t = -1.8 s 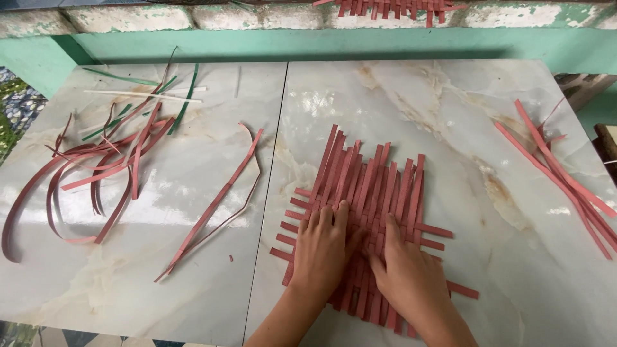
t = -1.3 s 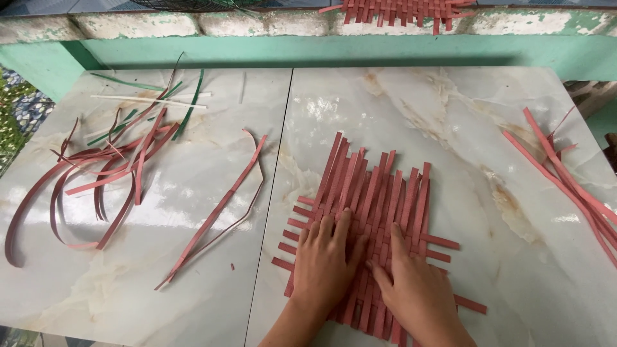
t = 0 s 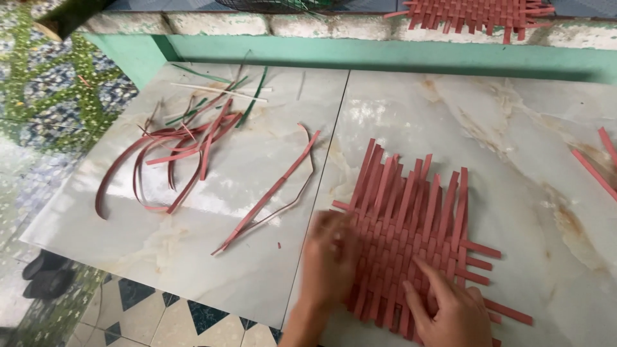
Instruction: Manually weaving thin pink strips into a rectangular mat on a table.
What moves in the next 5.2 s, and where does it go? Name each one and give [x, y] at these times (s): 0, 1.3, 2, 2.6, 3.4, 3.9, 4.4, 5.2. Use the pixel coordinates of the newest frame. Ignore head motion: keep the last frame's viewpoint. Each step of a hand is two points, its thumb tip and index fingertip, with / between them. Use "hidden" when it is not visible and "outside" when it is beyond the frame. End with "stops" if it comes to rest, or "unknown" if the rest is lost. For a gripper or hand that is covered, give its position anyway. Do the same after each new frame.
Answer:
pink woven mat: [403, 249] [393, 250] [392, 247] [392, 248] [388, 245] [384, 247] stops
long flat pink strip: [270, 193] [610, 250] [546, 284] [546, 309] [549, 294] [554, 311] [553, 306] [575, 315]
left hand: [349, 228]/[353, 212] [457, 268]/[445, 252] [443, 292]/[436, 268] [459, 307]/[456, 259] [466, 312]/[455, 255] [477, 328]/[448, 260] [486, 336]/[454, 261] [486, 335]/[454, 261]
right hand: [405, 287]/[414, 256] [607, 269]/[567, 253] [541, 288]/[521, 284] [531, 305]/[519, 318] [516, 275]/[508, 288] [485, 270]/[487, 285] [495, 272]/[494, 287] [488, 258]/[490, 275]

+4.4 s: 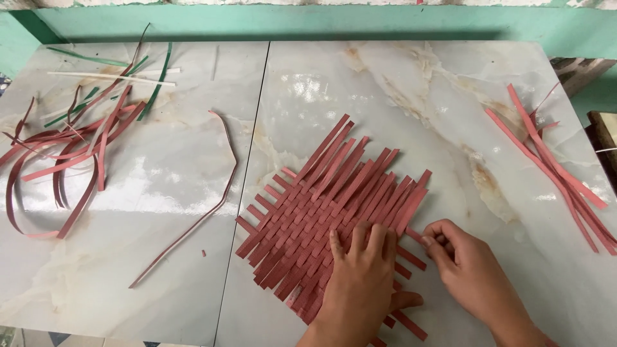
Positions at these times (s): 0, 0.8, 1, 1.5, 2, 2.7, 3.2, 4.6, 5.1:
pink woven mat: [323, 233] [322, 233] [321, 233] [322, 232] [324, 231] [324, 232] [327, 233] [331, 232] [336, 231]
long flat pink strip: [472, 270] [490, 275] [489, 267] [478, 272] [476, 265] [467, 268] [469, 258] [468, 261] [460, 261]
left hand: [422, 301]/[387, 235] [421, 301]/[388, 235] [416, 302]/[386, 233] [425, 263]/[383, 217] [416, 257]/[381, 219] [391, 250]/[382, 223] [377, 220]/[377, 206] [378, 219]/[380, 199] [370, 192]/[379, 183]
right hand: [425, 239]/[425, 254] [417, 228]/[420, 243] [418, 222]/[422, 238] [418, 227]/[413, 229] [413, 221]/[413, 220] [416, 224]/[420, 210] [421, 228]/[418, 225] [414, 234]/[417, 223] [428, 246]/[428, 232]

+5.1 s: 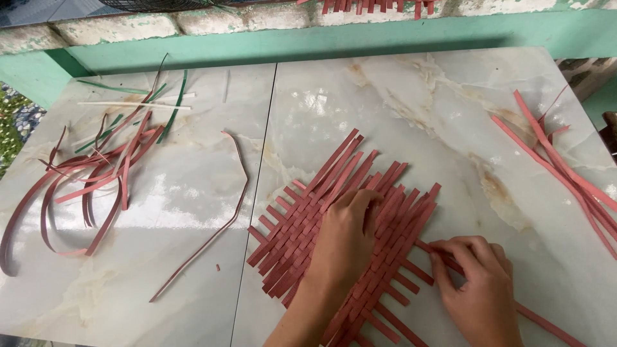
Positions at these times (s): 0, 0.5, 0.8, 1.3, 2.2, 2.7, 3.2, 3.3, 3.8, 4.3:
left hand: [371, 209]/[380, 199] [373, 215]/[372, 208] [366, 216]/[370, 210] [367, 214]/[371, 208] [370, 213]/[382, 200] [369, 214]/[371, 211] [370, 214]/[373, 209] [369, 212]/[373, 209] [366, 214]/[376, 203] [365, 219]/[379, 199]
right hand: [434, 261]/[433, 247] [431, 258]/[433, 247] [428, 250]/[427, 244] [427, 248]/[421, 236] [425, 249]/[421, 240] [422, 249]/[421, 242] [419, 245]/[419, 244] [419, 244]/[417, 245] [419, 242]/[417, 241] [419, 244]/[422, 246]

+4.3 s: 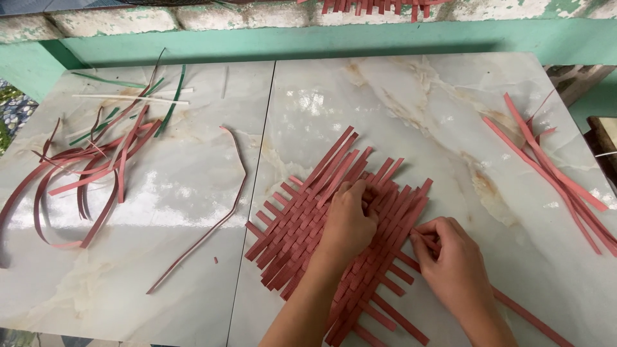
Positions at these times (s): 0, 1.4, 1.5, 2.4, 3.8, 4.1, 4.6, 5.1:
long flat pink strip: [458, 263] [448, 254] [445, 253] [450, 251] [444, 259] [442, 252] [442, 230] [441, 232]
left hand: [363, 213]/[377, 195] [370, 215]/[369, 197] [372, 216]/[366, 192] [353, 208]/[358, 192] [351, 210]/[354, 212] [353, 208]/[360, 193] [358, 209]/[357, 194] [348, 204]/[352, 180]
right hand: [415, 237]/[418, 240] [421, 248]/[417, 235] [422, 248]/[418, 234] [429, 246]/[423, 233] [429, 256]/[423, 243] [429, 248]/[420, 235] [432, 233]/[421, 225] [433, 234]/[420, 224]

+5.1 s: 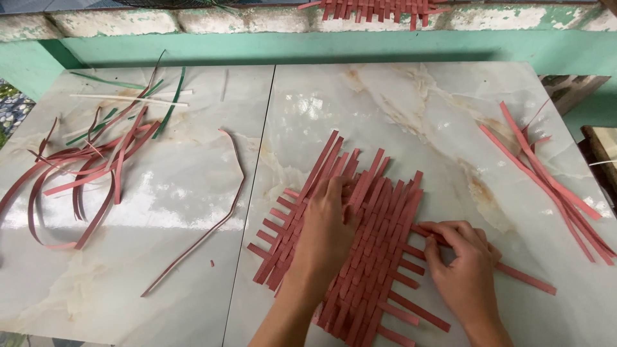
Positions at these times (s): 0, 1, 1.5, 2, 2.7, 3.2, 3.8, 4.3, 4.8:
left hand: [347, 209]/[351, 185] [347, 206]/[346, 202] [336, 208]/[339, 205] [338, 208]/[343, 201] [342, 210]/[350, 199] [348, 207]/[353, 191] [347, 206]/[350, 189] [349, 207]/[348, 186] [348, 208]/[344, 182]
right hand: [430, 240]/[418, 230] [432, 234]/[422, 225] [432, 235]/[422, 227] [432, 235]/[422, 227] [432, 237]/[423, 228] [435, 239]/[422, 228] [432, 240]/[427, 221] stops

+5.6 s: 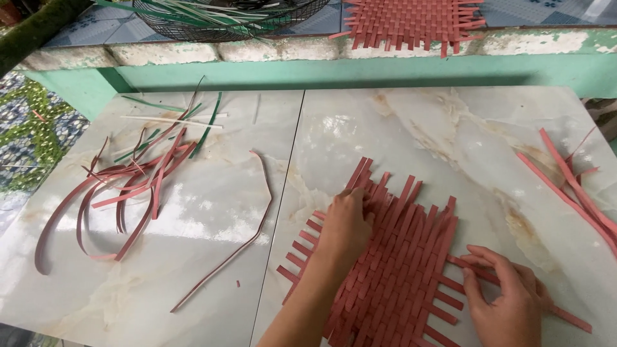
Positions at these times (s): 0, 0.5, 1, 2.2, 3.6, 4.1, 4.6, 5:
long flat pink strip: [466, 265] [462, 263] [464, 264] [462, 263] [455, 258] stops
left hand: [364, 217]/[369, 206] [357, 228]/[369, 216] [357, 233]/[366, 212] [364, 225]/[368, 205] [352, 215]/[355, 198] [350, 221]/[357, 205] stops

